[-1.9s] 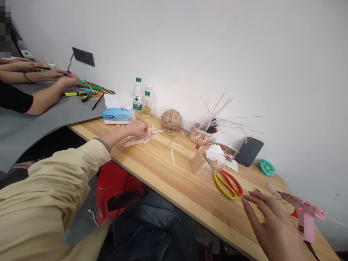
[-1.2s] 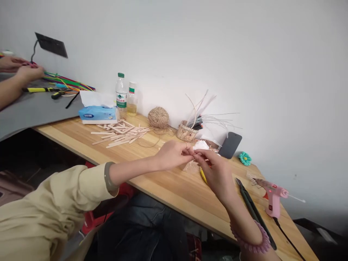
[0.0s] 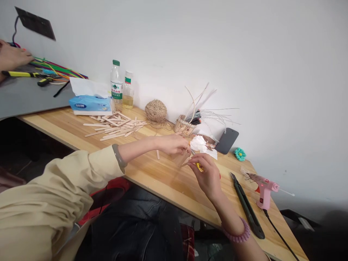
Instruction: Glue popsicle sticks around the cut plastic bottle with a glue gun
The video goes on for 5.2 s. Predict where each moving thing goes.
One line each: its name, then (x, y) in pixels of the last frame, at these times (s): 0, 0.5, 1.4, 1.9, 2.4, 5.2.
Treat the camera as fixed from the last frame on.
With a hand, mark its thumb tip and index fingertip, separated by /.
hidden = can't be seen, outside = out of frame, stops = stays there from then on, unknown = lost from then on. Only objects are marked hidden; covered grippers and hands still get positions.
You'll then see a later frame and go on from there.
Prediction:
cut clear plastic bottle with popsicle sticks: (183, 159) (183, 158) (183, 159) (184, 157) (196, 148) (187, 183)
left hand: (182, 151)/(188, 158) (183, 153)/(190, 157) (184, 156)/(189, 158) (188, 155)/(185, 157) (191, 143)/(186, 140) (172, 183)/(181, 143)
right hand: (191, 161)/(189, 163) (193, 158)/(190, 157) (193, 156)/(190, 156) (193, 155)/(192, 151) unknown

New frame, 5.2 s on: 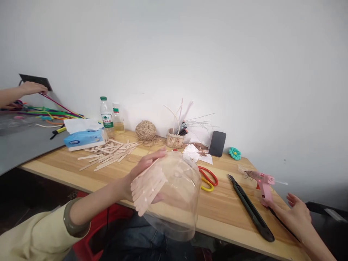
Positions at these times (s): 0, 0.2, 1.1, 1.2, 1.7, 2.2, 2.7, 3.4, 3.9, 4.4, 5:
cut clear plastic bottle with popsicle sticks: (167, 194) (168, 188) (169, 168) (170, 166) (170, 169) (185, 176) (194, 191) (194, 195) (193, 192) (193, 185) (190, 179)
pink hot glue gun: (265, 182) (265, 182) (264, 184) (264, 184) (311, 210) (260, 210) (258, 212) (255, 218) (253, 220) (252, 223) (251, 225)

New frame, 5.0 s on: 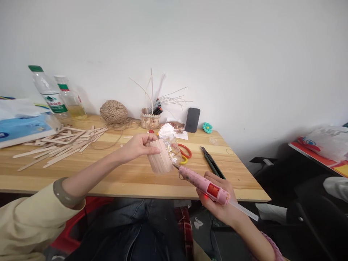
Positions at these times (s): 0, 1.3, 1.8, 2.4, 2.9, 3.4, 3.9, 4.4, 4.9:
cut clear plastic bottle with popsicle sticks: (164, 155) (152, 146) (153, 142) (153, 142) (153, 142) (153, 142) (153, 142) (152, 147) (152, 148)
pink hot glue gun: (208, 187) (236, 150) (227, 147) stops
wooden popsicle stick: hidden hidden hidden hidden hidden (102, 125) (153, 154) (152, 166) (149, 165)
left hand: (162, 152)/(159, 147) (150, 146)/(149, 145) (121, 133)/(126, 119) (75, 147)/(77, 149) (69, 141)/(70, 145) (92, 135)/(98, 136) (143, 144)/(153, 137) (149, 144)/(152, 146) (150, 144)/(153, 146)
right hand: (200, 187)/(190, 183) (230, 148)/(230, 156) (217, 146)/(221, 151) unknown

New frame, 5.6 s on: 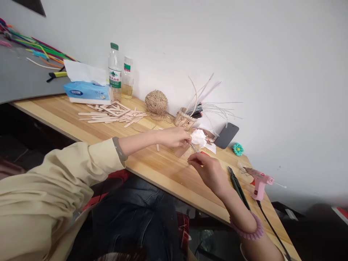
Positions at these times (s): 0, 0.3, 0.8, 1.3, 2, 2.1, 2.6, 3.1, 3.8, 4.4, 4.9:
wooden popsicle stick: (186, 166) (188, 159) (187, 154) (187, 153) (187, 152) (186, 152) (186, 154) (186, 155) hidden hidden hidden
left hand: (184, 144)/(188, 147) (184, 144)/(188, 148) (185, 145)/(186, 148) (186, 144)/(187, 148) (186, 146)/(188, 147) (186, 145)/(188, 147) (190, 148)/(187, 149) (189, 148)/(184, 151) (187, 147)/(185, 150) (189, 146)/(185, 149) (185, 148)/(187, 148)
right hand: (192, 160)/(190, 164) (193, 154)/(193, 156) (192, 153)/(190, 155) (194, 149)/(192, 150) (193, 146)/(193, 147) (193, 146)/(193, 147) (191, 146)/(193, 147) (189, 151)/(192, 145) (188, 151)/(192, 150) (186, 153)/(191, 145) (187, 152)/(190, 148)

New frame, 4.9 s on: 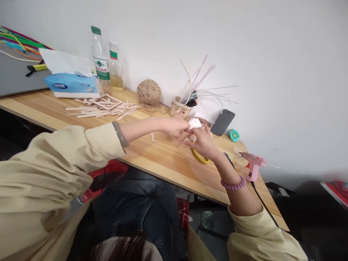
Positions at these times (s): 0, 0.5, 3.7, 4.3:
cut clear plastic bottle with popsicle sticks: (182, 138) (182, 138) (182, 131) (183, 141)
left hand: (181, 138)/(183, 137) (181, 137)/(178, 138) (184, 149)/(165, 117) (185, 152)/(168, 118)

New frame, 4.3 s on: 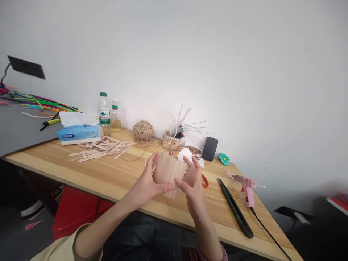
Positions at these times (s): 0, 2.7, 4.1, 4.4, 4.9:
cut clear plastic bottle with popsicle sticks: (171, 173) (167, 181) (163, 188) (169, 187) (169, 184)
left hand: (173, 183)/(158, 154) (151, 164)/(176, 167) (149, 169)/(159, 158) (167, 209)/(165, 160) (164, 193)/(160, 156)
right hand: (177, 178)/(192, 157) (152, 220)/(196, 175) (187, 171)/(178, 156) (193, 200)/(173, 188) (166, 197)/(167, 173)

